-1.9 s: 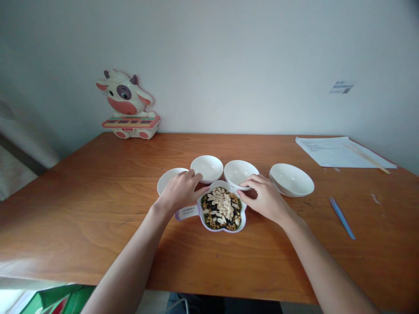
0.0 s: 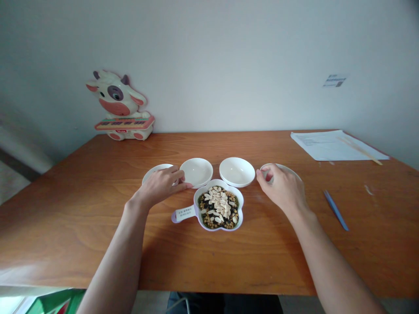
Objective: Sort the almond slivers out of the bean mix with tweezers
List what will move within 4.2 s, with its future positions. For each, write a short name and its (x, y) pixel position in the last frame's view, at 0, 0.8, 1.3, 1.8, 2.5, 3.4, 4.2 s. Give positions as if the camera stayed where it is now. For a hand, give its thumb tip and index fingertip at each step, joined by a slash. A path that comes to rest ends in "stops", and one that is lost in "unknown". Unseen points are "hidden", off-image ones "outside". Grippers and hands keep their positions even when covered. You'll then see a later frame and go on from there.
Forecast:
blue tweezers: (335, 209) (335, 209) (335, 209) (335, 209) (335, 209) (320, 209) (313, 207)
left hand: (191, 184)/(182, 183) (184, 172)/(181, 173) (187, 168)/(181, 171) (195, 187)/(183, 175) (180, 187)/(179, 178) (181, 221)/(178, 208) (199, 201)/(187, 217)
right hand: (259, 172)/(263, 172) (258, 178)/(261, 182) (247, 176)/(261, 183) (246, 183)/(266, 185) (288, 179)/(290, 178) (326, 213)/(321, 210) (318, 215)/(311, 205)

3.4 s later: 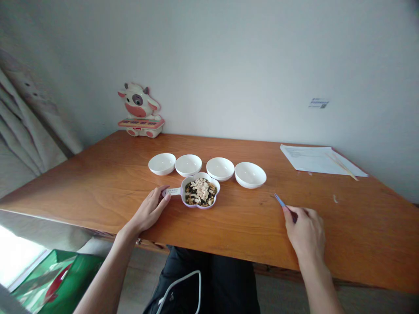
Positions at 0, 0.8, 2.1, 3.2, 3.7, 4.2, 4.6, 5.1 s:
blue tweezers: (282, 204) (270, 198) (214, 169) (217, 166) (218, 166) (223, 165) stops
left hand: (169, 195)/(170, 189) (184, 182)/(174, 195) (187, 183)/(177, 198) (187, 185)/(173, 192) stops
right hand: (286, 207)/(286, 208) (274, 204)/(274, 199) (212, 172)/(211, 170) (215, 166)/(217, 166) (216, 167)/(217, 166) (220, 166)/(221, 166) (219, 164)/(220, 165) (223, 163)/(225, 164)

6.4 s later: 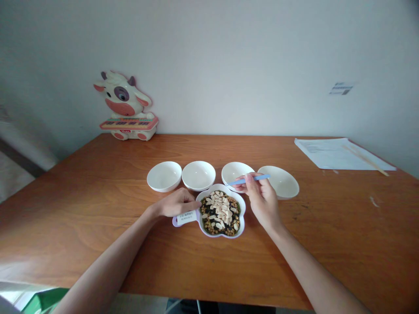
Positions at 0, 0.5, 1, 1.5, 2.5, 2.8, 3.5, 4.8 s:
blue tweezers: (249, 180) (248, 183) (243, 190) (242, 184) (226, 198) (224, 199) (224, 198) (237, 195)
almond sliver: hidden hidden hidden hidden hidden hidden (209, 202) (238, 181)
left hand: (203, 205)/(184, 214) (202, 204)/(185, 213) (202, 205)/(184, 214) (200, 205)/(189, 215) (205, 197)/(186, 210) stops
right hand: (248, 177)/(243, 178) (239, 184)/(236, 178) (235, 190)/(230, 188) (235, 185)/(231, 181) (222, 200)/(219, 197) (219, 201)/(216, 198) (219, 199)/(217, 198) (231, 197)/(227, 194)

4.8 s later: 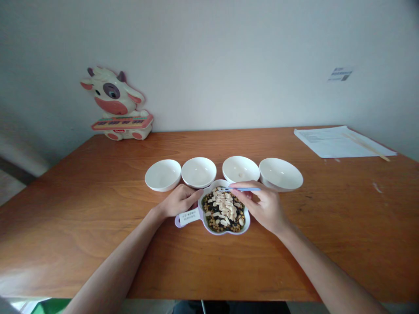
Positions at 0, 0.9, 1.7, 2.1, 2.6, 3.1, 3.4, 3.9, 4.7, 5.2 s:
blue tweezers: (241, 189) (226, 216) (225, 213) (228, 206) (267, 176) (254, 186) (252, 180) (228, 197) (224, 201) (224, 201)
almond sliver: hidden hidden hidden (209, 206) (243, 169) (243, 172) (243, 173) stops
right hand: (234, 192)/(230, 189) (222, 218)/(215, 215) (220, 215)/(214, 213) (224, 208)/(218, 207) (257, 176)/(255, 170) (246, 185)/(241, 180) (243, 182)/(239, 177) (225, 201)/(219, 196) (223, 206)/(216, 201) (224, 205)/(218, 202)

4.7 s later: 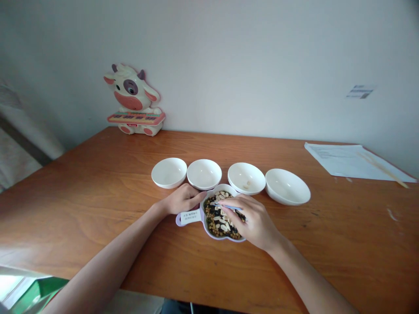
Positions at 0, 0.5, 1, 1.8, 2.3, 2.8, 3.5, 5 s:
blue tweezers: (227, 206) (227, 206) (229, 209) (233, 203) (232, 203) (232, 203) (230, 206) (251, 197)
almond sliver: hidden hidden hidden hidden hidden hidden (214, 208) (240, 176)
right hand: (225, 210)/(219, 205) (227, 209)/(221, 206) (226, 211)/(219, 209) (230, 205)/(225, 201) (230, 204)/(224, 200) (230, 205)/(226, 200) (227, 208)/(222, 205) (244, 197)/(239, 189)

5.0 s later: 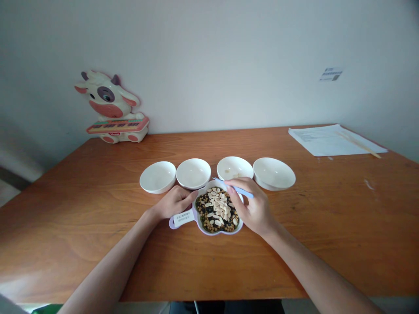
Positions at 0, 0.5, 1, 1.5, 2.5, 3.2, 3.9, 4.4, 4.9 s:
blue tweezers: (237, 189) (226, 199) (222, 210) (223, 210) (219, 199) (233, 188) (230, 191) (216, 199) (216, 199)
almond sliver: hidden hidden hidden hidden (206, 204) (211, 188) hidden hidden hidden
right hand: (231, 191)/(225, 184) (225, 201)/(216, 195) (223, 212)/(214, 211) (220, 211)/(211, 211) (218, 203)/(213, 199) (231, 190)/(226, 187) (226, 193)/(220, 187) (213, 200)/(211, 198) (214, 200)/(211, 198)

